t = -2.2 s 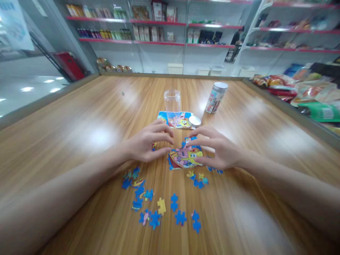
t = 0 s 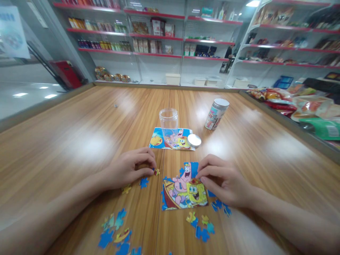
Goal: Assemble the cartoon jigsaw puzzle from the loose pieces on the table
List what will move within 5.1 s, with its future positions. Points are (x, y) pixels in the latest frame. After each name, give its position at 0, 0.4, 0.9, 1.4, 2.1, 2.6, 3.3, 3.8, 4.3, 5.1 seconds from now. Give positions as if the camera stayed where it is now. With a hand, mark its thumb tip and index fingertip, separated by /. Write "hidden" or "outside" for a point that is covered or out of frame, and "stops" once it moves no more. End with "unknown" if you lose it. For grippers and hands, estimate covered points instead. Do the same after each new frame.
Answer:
left hand: (154, 170)/(154, 170) (155, 171)/(160, 171) (156, 176)/(161, 170) (157, 179)/(161, 171) (155, 177)/(159, 169) (133, 203)/(137, 194) (164, 212)/(172, 201) (163, 199)/(179, 195) (144, 157)/(138, 165) (120, 226)/(117, 216)
right hand: (205, 180)/(197, 181) (204, 179)/(197, 181) (205, 180)/(197, 180) (206, 175)/(202, 175) (205, 172)/(201, 174) (205, 173)/(201, 174) (204, 174)/(200, 174) (201, 176)/(196, 177) (207, 168)/(205, 171) (207, 167)/(206, 170)

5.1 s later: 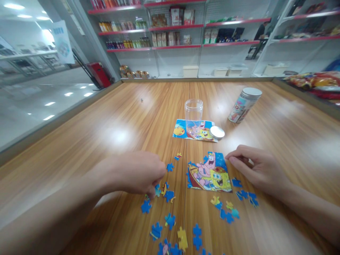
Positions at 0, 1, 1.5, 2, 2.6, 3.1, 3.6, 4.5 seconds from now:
left hand: (153, 197)/(150, 189) (156, 213)/(153, 221) (156, 205)/(159, 220) (157, 204)/(159, 217) (160, 180)/(152, 175) (164, 149)/(163, 152) (167, 154)/(167, 162) (175, 170)/(176, 166)
right hand: (231, 158)/(229, 162) (233, 160)/(230, 163) (233, 159)/(230, 163) (233, 157)/(229, 161) (248, 157)/(244, 170) (240, 164)/(229, 171) (242, 153)/(229, 153) (243, 162)/(229, 167)

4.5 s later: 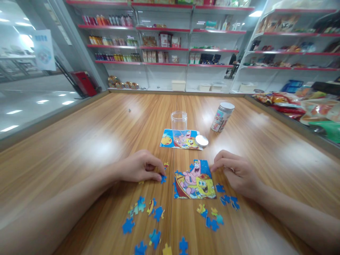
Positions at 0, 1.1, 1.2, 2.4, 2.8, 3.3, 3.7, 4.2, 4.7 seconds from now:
left hand: (162, 181)/(163, 177) (163, 181)/(164, 176) (163, 181)/(164, 176) (163, 176)/(167, 178) (169, 201)/(175, 207) (168, 207)/(170, 213) (162, 172)/(161, 179) (169, 185)/(183, 187) (158, 152)/(162, 152)
right hand: (225, 168)/(213, 173) (221, 167)/(213, 173) (221, 167)/(213, 173) (219, 175)/(210, 172) (228, 190)/(242, 183) (229, 199)/(246, 194) (223, 196)/(240, 196) (218, 211)/(235, 208) unknown

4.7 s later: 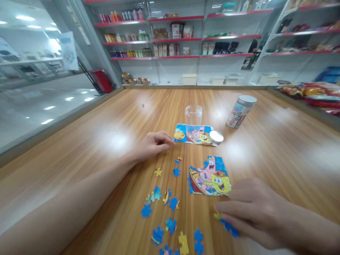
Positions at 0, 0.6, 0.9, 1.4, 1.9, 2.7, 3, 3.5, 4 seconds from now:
left hand: (171, 146)/(175, 146) (176, 160)/(179, 160) (176, 159)/(179, 160) (175, 159)/(177, 160) (174, 158)/(177, 160) (175, 159)/(178, 158) (175, 160)/(178, 159) (179, 163)/(180, 162) (170, 226)/(168, 220)

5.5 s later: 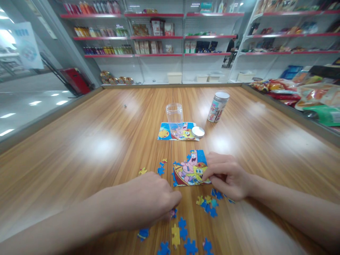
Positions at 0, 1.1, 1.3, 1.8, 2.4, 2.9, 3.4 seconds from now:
blue and pink puzzle piece: (173, 213) (184, 159) stops
left hand: (167, 215)/(167, 208) (184, 157)/(184, 158) (184, 159)/(184, 159) (185, 158)/(185, 159) (178, 159)/(187, 164) (180, 160)/(189, 164) (179, 158)/(189, 163)
right hand: (212, 178)/(206, 184) (206, 172)/(200, 174) (205, 171)/(199, 175) (203, 172)/(192, 170) stops

